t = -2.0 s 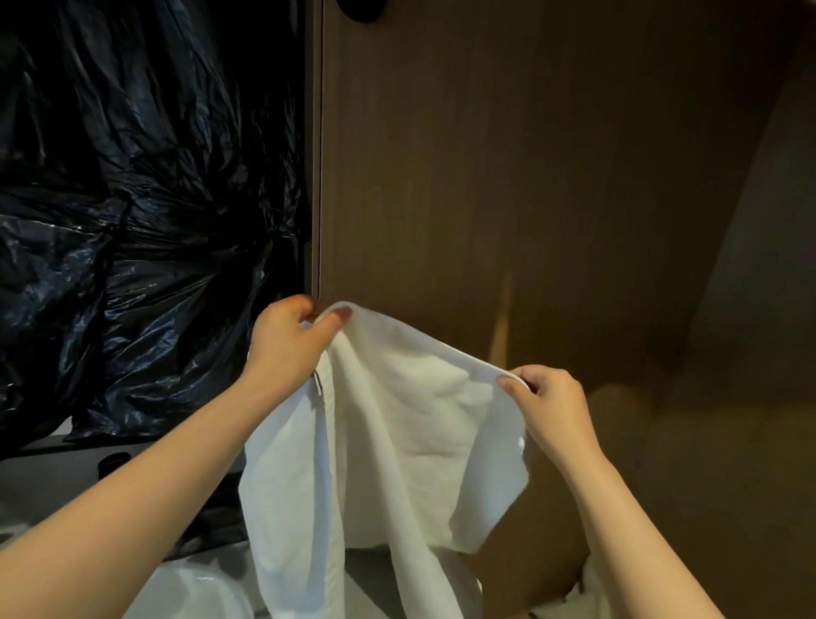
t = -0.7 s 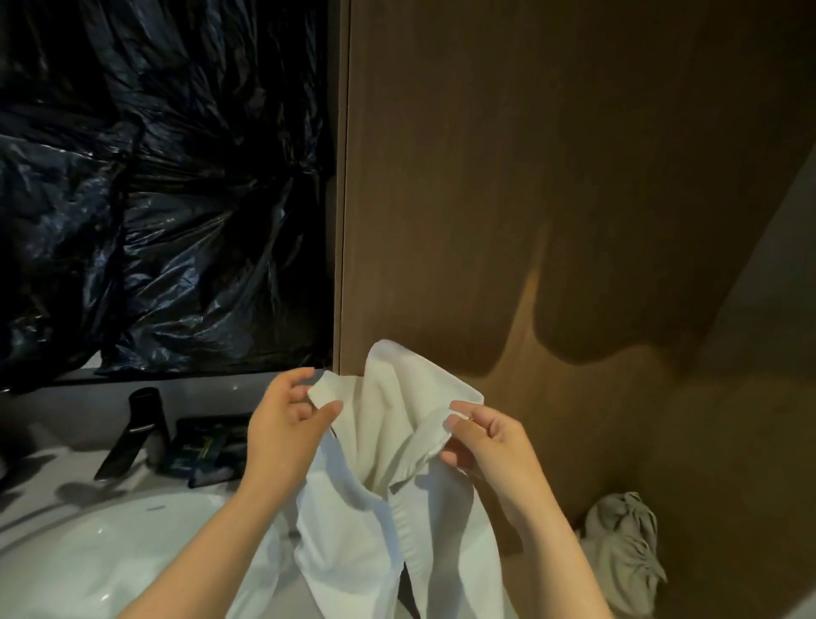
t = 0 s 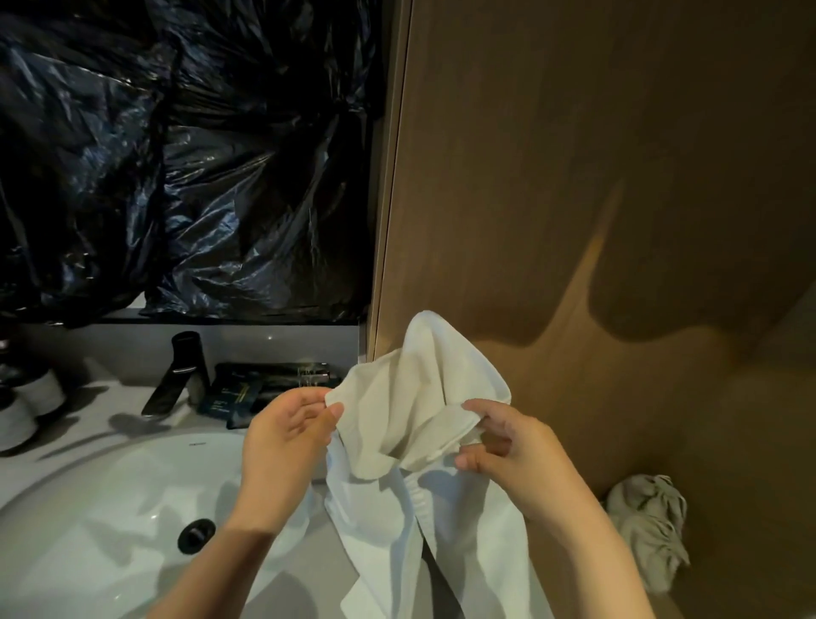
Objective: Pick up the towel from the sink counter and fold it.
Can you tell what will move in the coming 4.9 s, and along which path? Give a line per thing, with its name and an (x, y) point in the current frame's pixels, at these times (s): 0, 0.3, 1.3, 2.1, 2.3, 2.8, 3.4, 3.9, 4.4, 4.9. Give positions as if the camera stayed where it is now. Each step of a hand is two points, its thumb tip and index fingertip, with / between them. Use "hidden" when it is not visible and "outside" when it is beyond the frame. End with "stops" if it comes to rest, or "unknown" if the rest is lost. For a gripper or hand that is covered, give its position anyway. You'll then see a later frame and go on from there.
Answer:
white towel: (423, 479) (424, 489) (416, 488) (419, 499) (420, 495) (402, 466) (314, 385) (324, 402) (344, 392) (354, 393)
left hand: (337, 406)/(340, 400) (337, 407)/(340, 401) (353, 412)/(359, 404) (383, 420)/(391, 407) (384, 420)/(392, 407) (356, 357)/(370, 350) (336, 193)/(354, 194) (337, 203)/(353, 200) (344, 177)/(359, 176) (354, 177)/(367, 175)
right hand: (454, 456)/(456, 404) (456, 438)/(456, 444) (423, 424)/(417, 428) (390, 411)/(393, 417) (393, 407)/(393, 413) (370, 351)/(369, 361) (364, 217)/(356, 236) (397, 312)/(391, 330) (459, 359)/(468, 383) (504, 402)/(507, 404)

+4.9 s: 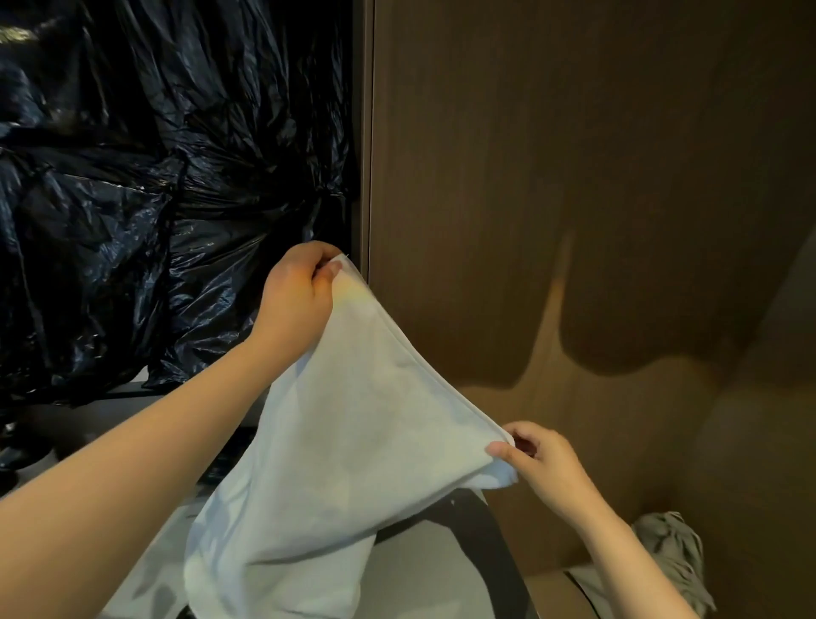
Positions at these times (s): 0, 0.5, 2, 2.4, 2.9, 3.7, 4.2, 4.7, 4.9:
white towel: (342, 447) (334, 445) (418, 380) (397, 419) (402, 461) (410, 484) (413, 490) (433, 487) (434, 480)
left hand: (331, 257)/(343, 253) (306, 255)/(316, 252) (283, 192)/(295, 185) (341, 252)/(349, 243) (408, 341)/(422, 336) (411, 412)/(411, 394) (424, 421)/(422, 424) (398, 421)/(383, 446) (405, 412)/(392, 429)
right hand: (484, 444)/(489, 446) (507, 421)/(499, 431) (599, 268)/(599, 256) (557, 334)/(561, 330) (441, 364)/(432, 345) (453, 387)/(441, 388) (461, 369)/(452, 380) (485, 303)/(478, 316) (508, 279)/(499, 293)

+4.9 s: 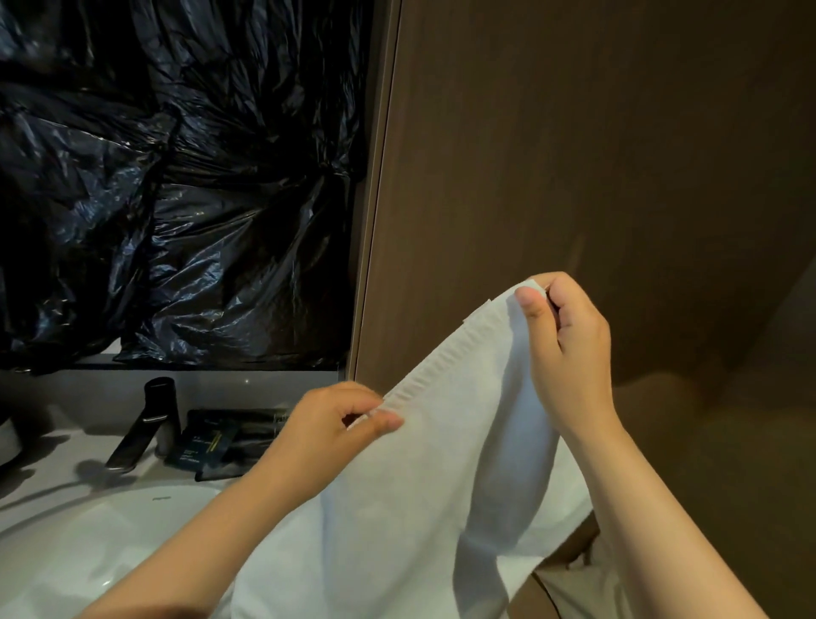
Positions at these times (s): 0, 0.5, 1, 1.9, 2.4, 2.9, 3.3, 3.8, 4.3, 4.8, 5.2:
white towel: (427, 491) (427, 466) (417, 515) (433, 536) (409, 515) (426, 524) (431, 507) (420, 540) (421, 585) (417, 577) (379, 588)
left hand: (399, 415)/(384, 430) (387, 382)/(385, 380) (373, 457)/(344, 479) (314, 499)/(301, 513) (302, 407)/(254, 435) (280, 409)/(281, 410) (286, 369)/(274, 378) (286, 361)/(275, 375) (336, 407)/(324, 418) (364, 420)/(357, 420) (399, 450)/(400, 436)
right hand: (525, 284)/(513, 298) (576, 249)/(561, 269) (532, 283)/(521, 298) (583, 315)/(568, 325) (630, 339)/(613, 349) (649, 371)/(637, 380) (669, 392)/(657, 402) (707, 447)/(690, 457) (631, 473)/(629, 491) (577, 454)/(592, 444) (427, 449)/(413, 434)

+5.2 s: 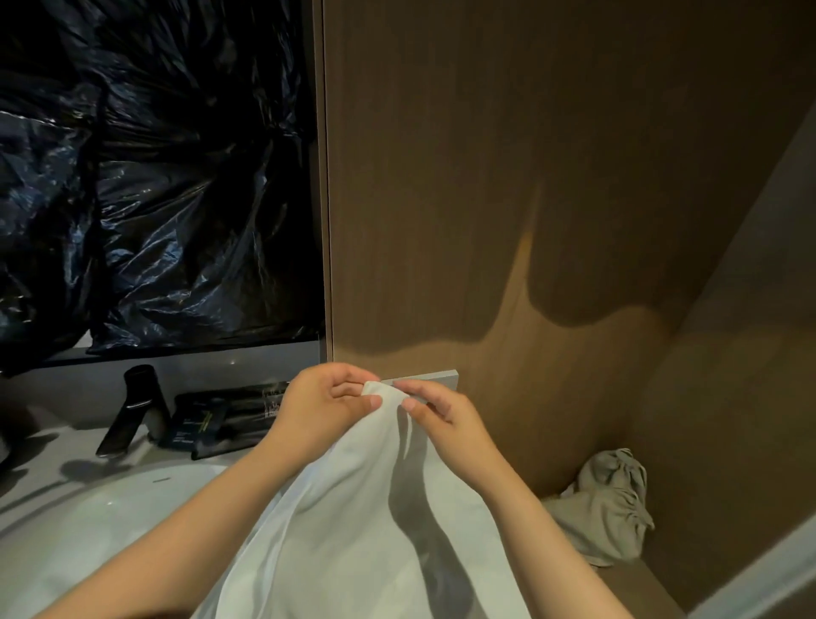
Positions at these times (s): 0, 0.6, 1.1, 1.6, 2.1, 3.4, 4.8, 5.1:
white towel: (370, 523) (386, 543) (424, 480) (462, 464) (462, 434) (436, 363) (408, 441) (416, 462)
left hand: (377, 400)/(377, 387) (363, 426)/(366, 432) (322, 412)/(329, 441) (338, 479)/(340, 465) (318, 408)/(312, 410) (278, 148)/(257, 158) (316, 290)/(300, 302) (327, 325)/(325, 334)
right hand: (404, 397)/(390, 385) (395, 393)/(387, 399) (491, 268)/(484, 288) (515, 277)/(510, 296) (558, 248)/(547, 264) (697, 142)/(661, 176) (568, 308)/(557, 324) (565, 320)/(552, 331)

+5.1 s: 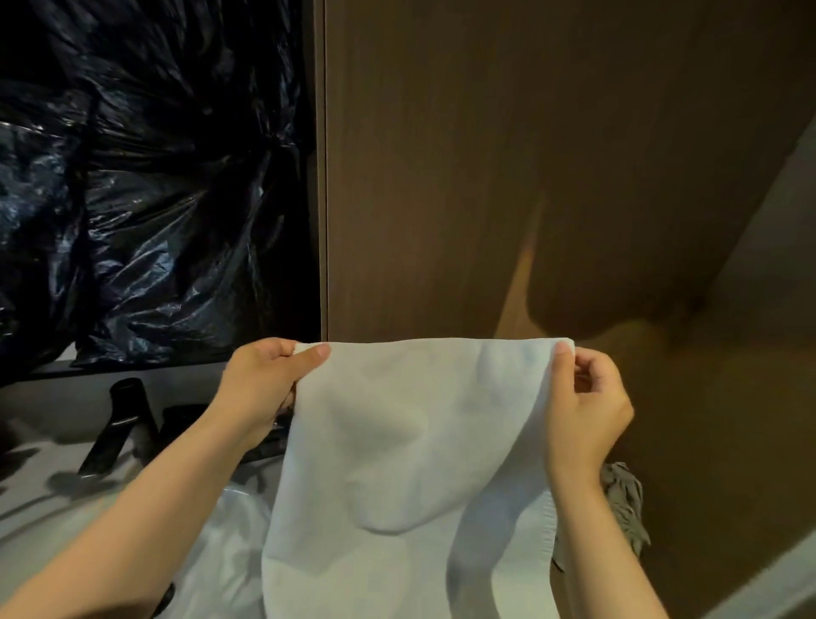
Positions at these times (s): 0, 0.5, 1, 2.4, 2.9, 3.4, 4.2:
white towel: (414, 491) (395, 536) (374, 584) (352, 588) (334, 593) (332, 601) (300, 497)
left hand: (324, 344)/(321, 353) (380, 369)/(374, 380) (354, 430)/(375, 431) (326, 422)/(343, 423) (319, 429)/(346, 428) (326, 434)/(337, 425) (259, 305)/(262, 294)
right hand: (568, 344)/(554, 354) (457, 382)/(449, 382) (405, 426)/(387, 426) (355, 432)/(368, 441) (337, 433)/(352, 435) (354, 435)/(348, 434) (411, 364)/(434, 376)

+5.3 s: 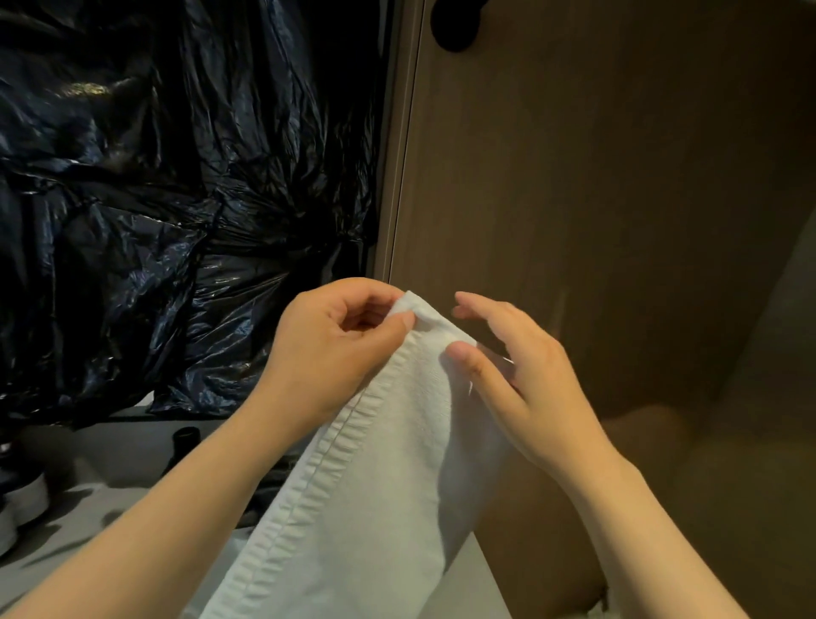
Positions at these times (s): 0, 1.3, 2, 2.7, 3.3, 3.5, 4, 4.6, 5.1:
white towel: (376, 491) outside outside outside outside outside stops
left hand: (408, 314)/(419, 304) (403, 490)/(378, 513) (461, 603)/(451, 613) outside outside outside outside outside outside
right hand: (450, 340)/(448, 292) (527, 461)/(528, 494) outside outside outside outside outside outside outside

